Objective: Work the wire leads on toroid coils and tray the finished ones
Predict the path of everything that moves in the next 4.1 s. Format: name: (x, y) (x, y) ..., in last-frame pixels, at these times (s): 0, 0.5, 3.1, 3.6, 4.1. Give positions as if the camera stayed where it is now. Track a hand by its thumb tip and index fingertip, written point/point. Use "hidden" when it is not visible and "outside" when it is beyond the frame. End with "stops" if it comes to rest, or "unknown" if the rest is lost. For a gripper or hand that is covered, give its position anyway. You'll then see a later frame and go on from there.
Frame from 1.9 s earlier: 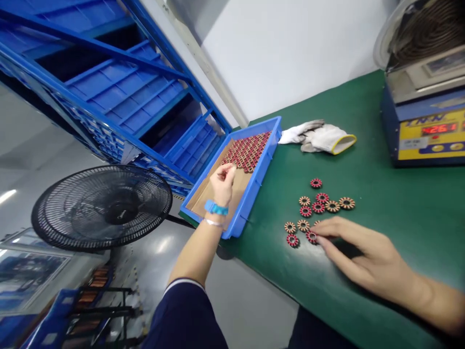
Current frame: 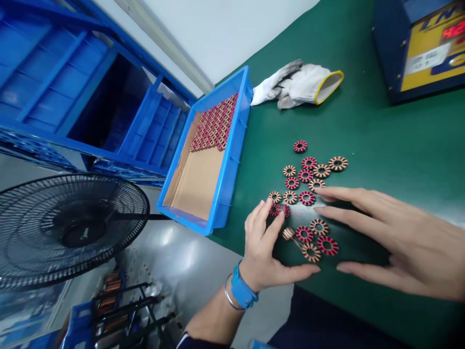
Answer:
left hand: (320, 270)/(287, 209) (320, 279)/(286, 204) (241, 142)/(217, 137) (232, 145)/(221, 141) (215, 143)/(212, 145)

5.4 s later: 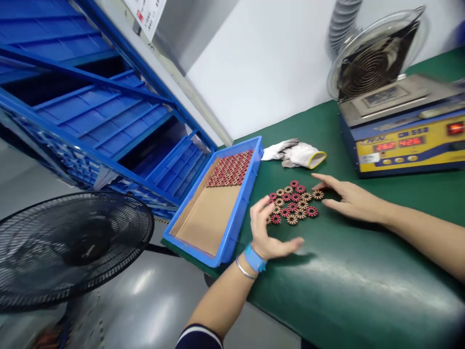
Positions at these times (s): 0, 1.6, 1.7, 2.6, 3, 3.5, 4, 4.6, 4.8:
copper-wound toroid coil with wire leads: hidden hidden (366, 257) (345, 244) (349, 246) (352, 252) (352, 249) (353, 256) (356, 258)
left hand: (310, 245)/(278, 206) (438, 238)/(429, 239) unknown
right hand: (319, 200)/(305, 176) (356, 246)/(368, 250) (364, 251)/(380, 258) (371, 251)/(374, 261) (367, 253)/(367, 254) (369, 256)/(373, 274) (373, 270)/(373, 277) (379, 247)/(384, 261) (368, 256)/(369, 265)

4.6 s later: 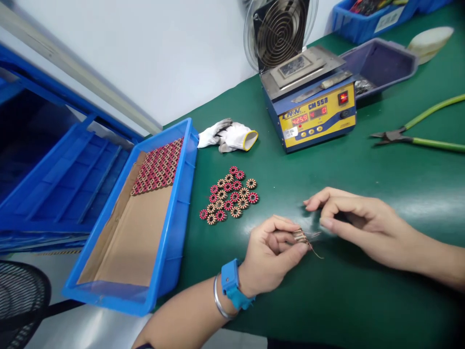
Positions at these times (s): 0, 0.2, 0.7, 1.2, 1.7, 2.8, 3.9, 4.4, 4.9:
left hand: (313, 248)/(298, 232) (314, 255)/(305, 235) (312, 249)/(306, 228) (313, 251)/(303, 227) (314, 250)/(302, 230) (311, 251)/(311, 233) (310, 249)/(301, 234) (312, 253)/(306, 239) (312, 250)/(298, 230)
right hand: (319, 222)/(323, 233) (313, 235)/(314, 242) (313, 234)/(309, 233) (312, 238)/(313, 243) (312, 236)/(305, 235) (308, 238)/(310, 243) (320, 252)/(318, 252) (313, 237)/(315, 244) (322, 241)/(307, 236)

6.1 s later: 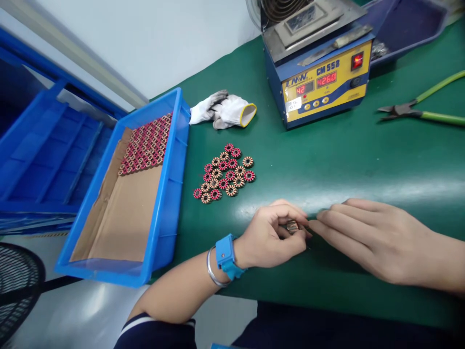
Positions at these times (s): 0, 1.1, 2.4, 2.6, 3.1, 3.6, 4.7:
copper-wound toroid coil with wire leads: (292, 227) (286, 224) (279, 213) stops
left hand: (311, 244)/(308, 227) (316, 225)/(305, 228) (307, 208)/(297, 211) (304, 208)/(297, 212) stops
right hand: (337, 236)/(306, 239) (314, 222)/(316, 233) (310, 214)/(290, 206) (312, 214)/(292, 207) (309, 212)/(311, 222) (308, 212)/(310, 222) (312, 218)/(298, 216)

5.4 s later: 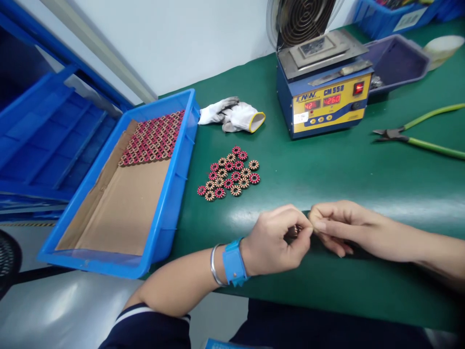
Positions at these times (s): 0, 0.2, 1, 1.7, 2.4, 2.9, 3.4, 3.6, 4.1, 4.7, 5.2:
copper-wound toroid coil with wire leads: (294, 231) (286, 221) (287, 224) (288, 225) (287, 223) (286, 222) (286, 223) (288, 223) (287, 225) (295, 218) (304, 224)
left hand: (312, 231)/(308, 238) (314, 222)/(305, 226) (316, 225)/(307, 228) (319, 225)/(308, 229) (320, 227)/(307, 228) (327, 232)/(306, 230) (323, 231)/(307, 232) (325, 232)/(307, 234) (321, 232)/(308, 230) (309, 231)/(304, 199) (309, 239)/(308, 185)
right hand: (311, 222)/(325, 240) (320, 227)/(313, 225) (326, 229)/(311, 227) (328, 231)/(312, 227) (323, 229)/(311, 230) (324, 229)/(311, 227) (319, 231)/(314, 229) (326, 231)/(314, 234) (321, 225)/(315, 230) (313, 222)/(304, 212) (320, 220)/(325, 227)

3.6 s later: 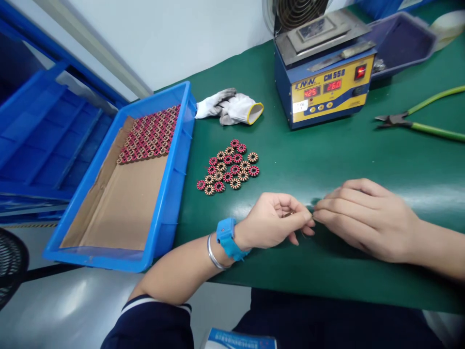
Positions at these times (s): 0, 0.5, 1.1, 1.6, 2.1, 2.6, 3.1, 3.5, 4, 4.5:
copper-wound toroid coil with wire leads: (288, 213) (287, 215) (295, 208) (304, 214) (305, 216) (305, 218) (302, 211) (300, 210) (296, 201) (300, 206)
left hand: (325, 220)/(307, 223) (321, 221)/(308, 220) (309, 221)/(303, 189) (309, 229)/(307, 174) (310, 230)/(298, 169) (308, 234)/(300, 174) (310, 224)/(292, 169) (315, 227)/(301, 173) (324, 211)/(277, 166) (329, 216)/(283, 214)
right hand: (326, 220)/(314, 223) (321, 214)/(315, 219) (313, 212)/(304, 202) (320, 209)/(325, 216) (318, 208)/(299, 201) (328, 205)/(332, 215) (324, 216)/(334, 231) (309, 227)/(324, 236) (302, 216)/(301, 205) (304, 220)/(300, 213)

